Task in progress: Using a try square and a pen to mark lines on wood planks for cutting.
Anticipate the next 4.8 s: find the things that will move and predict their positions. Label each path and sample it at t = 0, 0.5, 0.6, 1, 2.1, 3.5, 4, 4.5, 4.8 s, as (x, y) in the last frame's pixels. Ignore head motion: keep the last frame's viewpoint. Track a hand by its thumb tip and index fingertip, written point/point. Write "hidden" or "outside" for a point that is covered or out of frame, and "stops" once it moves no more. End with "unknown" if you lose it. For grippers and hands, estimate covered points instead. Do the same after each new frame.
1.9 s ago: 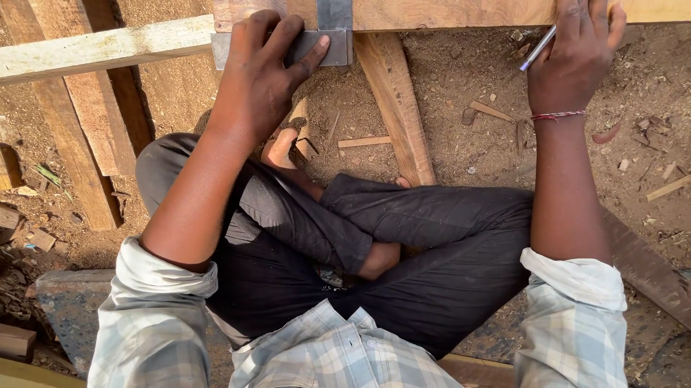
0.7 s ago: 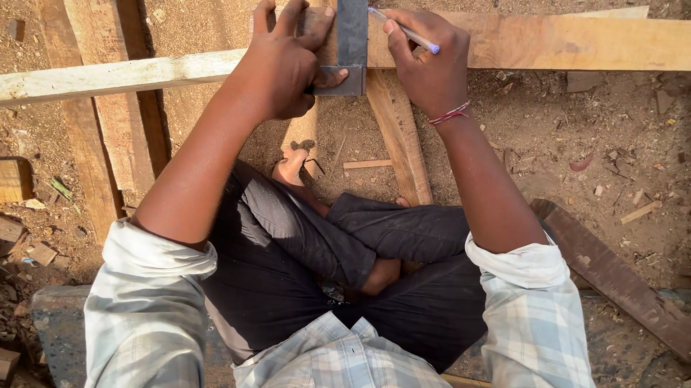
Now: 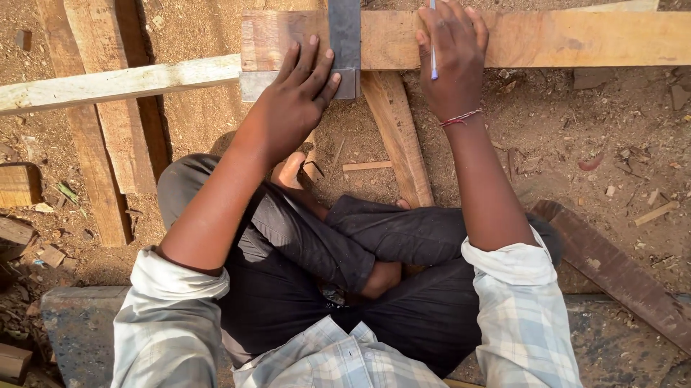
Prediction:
metal try square: (343, 59) (348, 68) (349, 68) (348, 68) (361, 67) (425, 161) (399, 161) (384, 170) (384, 170)
ballpoint pen: (433, 45) (433, 58) (433, 58) (430, 70) (420, 105) (594, 85) (609, 106) (575, 91) (562, 109)
wide yellow-brown plank: (497, 39) (489, 51) (490, 51) (490, 51) (500, 40) (512, 52) (532, 46) (540, 53) (539, 55)
left hand: (315, 103)/(337, 71) (318, 107)/(346, 73) (318, 106)/(347, 73) (324, 101)/(341, 77) (323, 99)/(337, 81) (338, 191)/(381, 174) (342, 177)/(363, 162) (312, 94)/(274, 48) (290, 124)/(236, 72)

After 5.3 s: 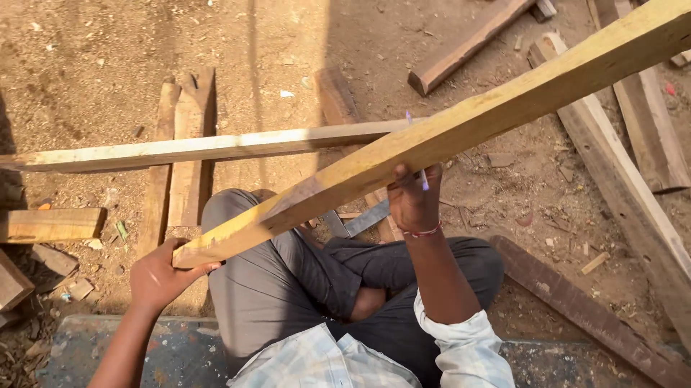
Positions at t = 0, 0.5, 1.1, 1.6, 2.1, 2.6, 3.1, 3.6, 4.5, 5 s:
ballpoint pen: (417, 151) outside (237, 221) (347, 149) (360, 128) (363, 127) (407, 126) (419, 127) (443, 188) (411, 230)
wide yellow-brown plank: (464, 127) (54, 171) hidden hidden hidden hidden hidden hidden hidden hidden
long pale marked plank: (238, 147) (238, 147) (238, 147) (198, 161) (221, 152) (234, 136) (234, 135) (286, 125) (256, 137) (256, 137)
tapered brown wood block: (343, 113) (343, 113) (343, 113) (343, 113) (343, 113) (343, 113) (343, 113) (343, 113) (343, 113) (361, 154)
left hand: (218, 267)/(186, 242) (172, 293)/(163, 289) outside (258, 143)/(241, 145) (291, 148)/(264, 157) (288, 150)/(279, 151) (302, 147)/(268, 113) (297, 150)/(280, 131) (305, 169)/(286, 164) (388, 197)/(357, 161)
right hand: (401, 169)/(405, 144) outside (219, 230)/(212, 213) (323, 160)/(327, 145) (350, 154)/(349, 128) (354, 148)/(350, 128) (394, 146)/(394, 121) (413, 143)/(405, 121) (405, 201)/(430, 194) (394, 242)/(409, 234)

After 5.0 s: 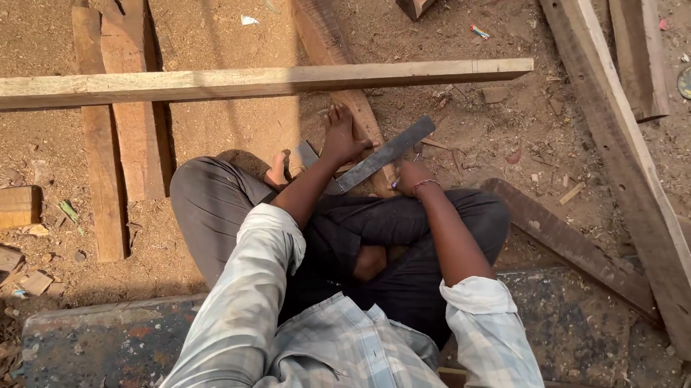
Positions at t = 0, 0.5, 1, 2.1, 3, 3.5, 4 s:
metal try square: (369, 165) (369, 165) (369, 165) (369, 165) (369, 165) (348, 159) (345, 171)
ballpoint pen: (402, 178) (410, 175) (388, 171) (387, 171) (380, 164) (400, 135) (353, 155)
long pale marked plank: (238, 83) (238, 83) (195, 91) (215, 77) stops
tapered brown wood block: (343, 97) (370, 98) (360, 81) stops
narrow brown wood slat: (99, 135) (99, 135) (99, 135) (57, 177) outside outside outside
left hand: (376, 144)/(339, 106) (382, 145)/(365, 101) (220, 109)/(179, 85) (73, 267)/(51, 265) outside outside (123, 296)/(73, 308)
right hand: (385, 192)/(400, 182) (393, 189)/(405, 186) (377, 179)/(394, 174) (375, 179)/(387, 180) (366, 175)/(378, 176) (387, 140)/(403, 139) (350, 155)/(358, 160)

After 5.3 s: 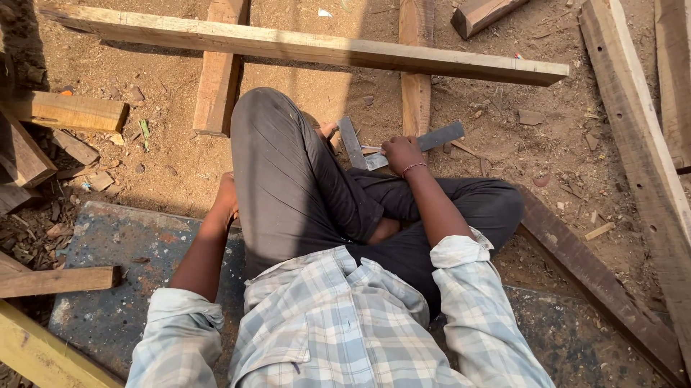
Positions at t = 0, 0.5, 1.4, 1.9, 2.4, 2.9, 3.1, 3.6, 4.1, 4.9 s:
metal try square: (383, 158) (455, 125) (504, 165) (500, 160) (495, 154) stops
ballpoint pen: (374, 149) (427, 117) (493, 153) (502, 125) (512, 88) hidden hidden hidden hidden hidden
long pale marked plank: (297, 46) (297, 46) (364, 67) (336, 64) (364, 28) stops
left hand: (253, 180)/(258, 177) (257, 171)/(262, 168) (378, 64)/(387, 18) (387, 69)/(398, 57) outside outside outside outside outside outside
right hand: (382, 153)/(385, 153) (437, 120)/(442, 121) (502, 157)/(502, 152) (466, 158)/(471, 140) (485, 137)/(499, 118) (569, 54)/(573, 53) outside outside outside outside

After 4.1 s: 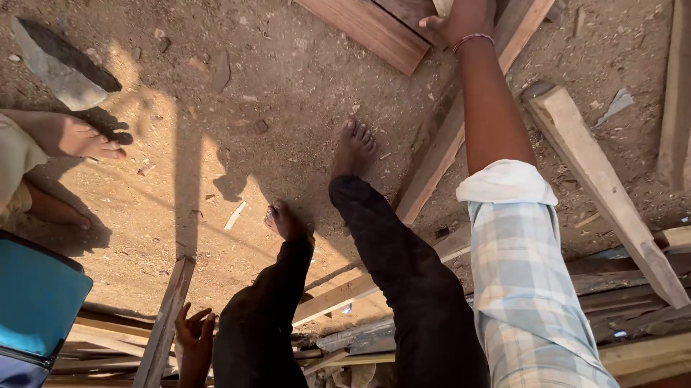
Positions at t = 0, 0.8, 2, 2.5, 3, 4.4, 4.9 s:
weathered plank with holes: (443, 6) outside hidden hidden outside (308, 200) (350, 188)
left hand: (211, 319)/(189, 309) (108, 1)/outside unknown
right hand: (425, 19)/outside outside/(536, 313) (332, 335)/(431, 278) outside/(170, 286) outside (233, 263)/(251, 260) (220, 191)/(249, 184)

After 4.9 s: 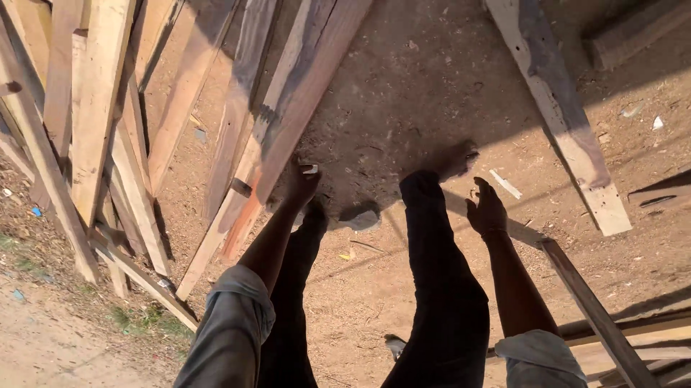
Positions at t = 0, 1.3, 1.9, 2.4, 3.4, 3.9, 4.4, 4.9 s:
reddish plank: (297, 124) (292, 146) (301, 153) (306, 193) (554, 118) (570, 121) stops
left hand: (321, 173)/(296, 152) (286, 187)/(265, 168) (282, 193)/(272, 183) (276, 219)/(273, 198) (496, 71)/(522, 55) (337, 169)/(323, 143) (261, 211)/(233, 197) (263, 211)/(240, 197)
right hand: (467, 201)/(475, 177) (340, 109)/(318, 91) (346, 116)/(332, 102) (405, 167)/(388, 137) (565, 192)/(593, 170) (476, 151)/(479, 125) (291, 155)/(266, 137) (259, 196)/(239, 188)

